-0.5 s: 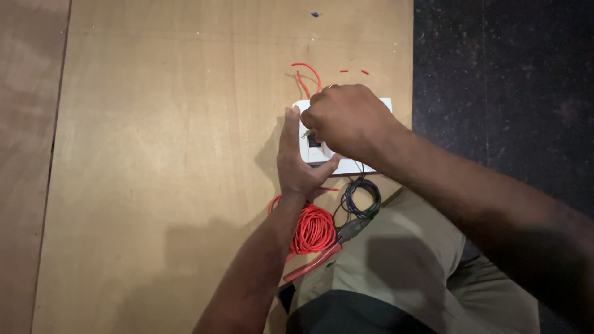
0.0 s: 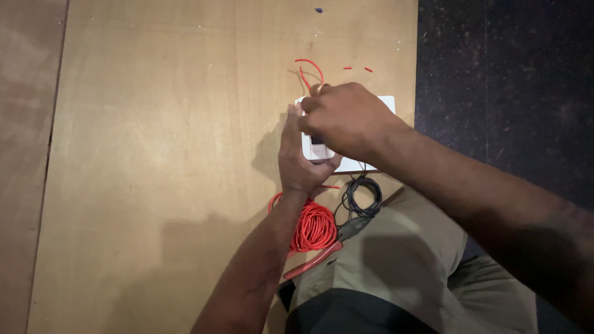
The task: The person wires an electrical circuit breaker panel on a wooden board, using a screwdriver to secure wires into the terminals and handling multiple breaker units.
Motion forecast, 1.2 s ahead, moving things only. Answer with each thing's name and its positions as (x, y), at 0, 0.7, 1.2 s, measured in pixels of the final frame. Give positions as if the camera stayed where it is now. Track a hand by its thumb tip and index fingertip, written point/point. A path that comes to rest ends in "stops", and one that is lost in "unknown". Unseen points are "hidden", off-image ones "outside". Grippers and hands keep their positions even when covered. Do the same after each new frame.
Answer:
left hand: (338, 151)/(301, 107) (344, 152)/(317, 114) (339, 152)/(314, 120)
right hand: (322, 131)/(313, 127) (314, 126)/(315, 122) (308, 129)/(307, 125)

